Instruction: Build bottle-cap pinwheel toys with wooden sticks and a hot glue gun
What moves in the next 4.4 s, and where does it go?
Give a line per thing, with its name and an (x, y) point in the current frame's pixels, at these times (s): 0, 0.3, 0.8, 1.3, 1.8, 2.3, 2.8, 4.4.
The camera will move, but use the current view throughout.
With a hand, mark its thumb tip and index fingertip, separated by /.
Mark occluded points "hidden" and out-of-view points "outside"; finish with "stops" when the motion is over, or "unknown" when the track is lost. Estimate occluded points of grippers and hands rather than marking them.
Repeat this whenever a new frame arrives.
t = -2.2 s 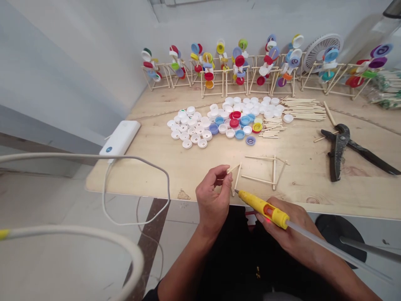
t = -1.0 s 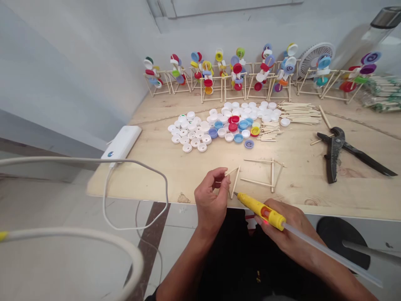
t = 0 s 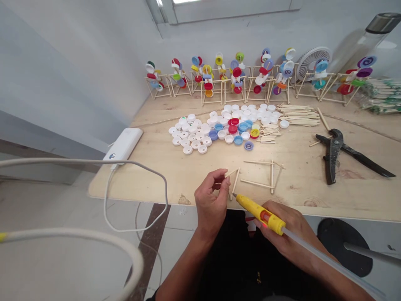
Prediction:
yellow hot glue gun: (264, 216) (262, 213) (265, 213) (271, 205) (261, 199) stops
left hand: (228, 180)/(227, 173) (228, 180)/(227, 172) (227, 180)/(226, 172) (224, 185)/(222, 178) (223, 189)/(223, 182) stops
right hand: (259, 219)/(266, 227) (258, 216)/(265, 224) (260, 219)/(269, 229) (264, 211)/(272, 219) (256, 203)/(261, 210) (254, 201)/(259, 207) (254, 201)/(259, 206) (254, 202)/(262, 209)

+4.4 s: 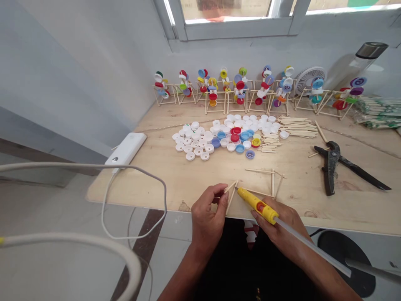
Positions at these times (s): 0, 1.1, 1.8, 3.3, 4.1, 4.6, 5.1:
yellow hot glue gun: (260, 207) (288, 210) outside (363, 176) stops
wooden stick triangle: (229, 194) (230, 192) (230, 190) (231, 184) stops
wooden stick frame with crossbars: (268, 184) (268, 184) (268, 184) (269, 185) (262, 189) stops
left hand: (227, 195)/(228, 188) (229, 193)/(229, 187) (224, 189)/(219, 182) (227, 182)/(222, 176) (229, 182)/(226, 176) stops
right hand: (255, 210)/(263, 218) (271, 215)/(267, 212) (393, 175)/(395, 171) (278, 193)/(278, 196) (272, 198)/(272, 205) (270, 196)/(270, 203) (270, 196)/(270, 203)

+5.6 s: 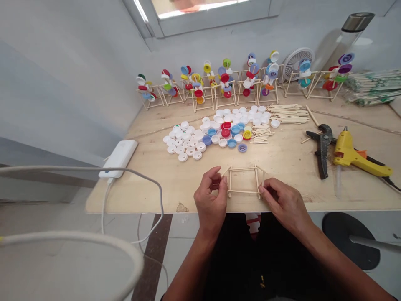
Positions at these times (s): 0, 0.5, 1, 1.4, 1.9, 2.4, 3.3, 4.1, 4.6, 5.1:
left hand: (225, 180)/(220, 169) (226, 188)/(224, 181) (227, 190)/(224, 182) (228, 190)/(225, 182) (228, 192)/(228, 187) stops
right hand: (262, 188)/(264, 194) (263, 189)/(263, 194) (263, 190)/(264, 194) (264, 189)/(264, 194) (264, 189)/(264, 194) (280, 176)/(277, 174) (236, 169)/(235, 169) stops

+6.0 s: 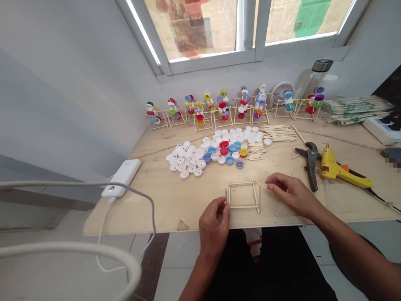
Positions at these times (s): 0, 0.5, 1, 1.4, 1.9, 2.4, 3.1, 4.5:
wooden stick triangle: (227, 195) (229, 195) (229, 196) (225, 198) (161, 192) (136, 186) (142, 182) (142, 182)
wooden stick frame with crossbars: (251, 195) (251, 196) (251, 196) (246, 198) (184, 188) (155, 180) (161, 179) (161, 179)
left hand: (228, 207)/(228, 202) (229, 207)/(227, 201) (228, 202)/(228, 202) (223, 199)/(223, 202) (157, 190)/(159, 192) (128, 182)/(132, 184) (143, 206)/(142, 201) (240, 203)/(240, 197)
right hand: (269, 185)/(267, 187) (262, 204)/(260, 203) (258, 200)/(261, 206) (251, 197)/(254, 205) (184, 186)/(184, 189) (161, 179)/(158, 181) (193, 192)/(186, 190) (280, 140)/(283, 139)

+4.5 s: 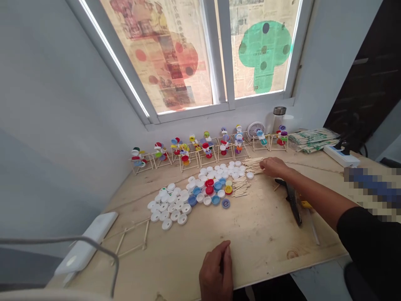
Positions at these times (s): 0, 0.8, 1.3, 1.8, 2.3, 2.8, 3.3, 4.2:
white bottle cap: (250, 175) (250, 175) (250, 175) (250, 175) (250, 175) (250, 175) (250, 175) (225, 181)
small bunch of wooden sticks: hidden hidden hidden (262, 173) (262, 185) (260, 189) (265, 189) (265, 189)
right hand: (261, 172)/(263, 170) (264, 172)/(264, 174) (261, 175)/(264, 174) (260, 177)/(263, 174) (266, 183)/(264, 188) (266, 186)/(264, 188) (259, 180)/(257, 178) (229, 185)/(225, 180)

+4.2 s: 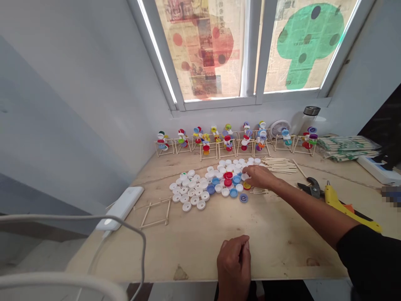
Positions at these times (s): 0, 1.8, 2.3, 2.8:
right hand: (248, 180)/(244, 175) (273, 162)/(273, 158) (273, 164)/(273, 160) (276, 169)/(277, 166)

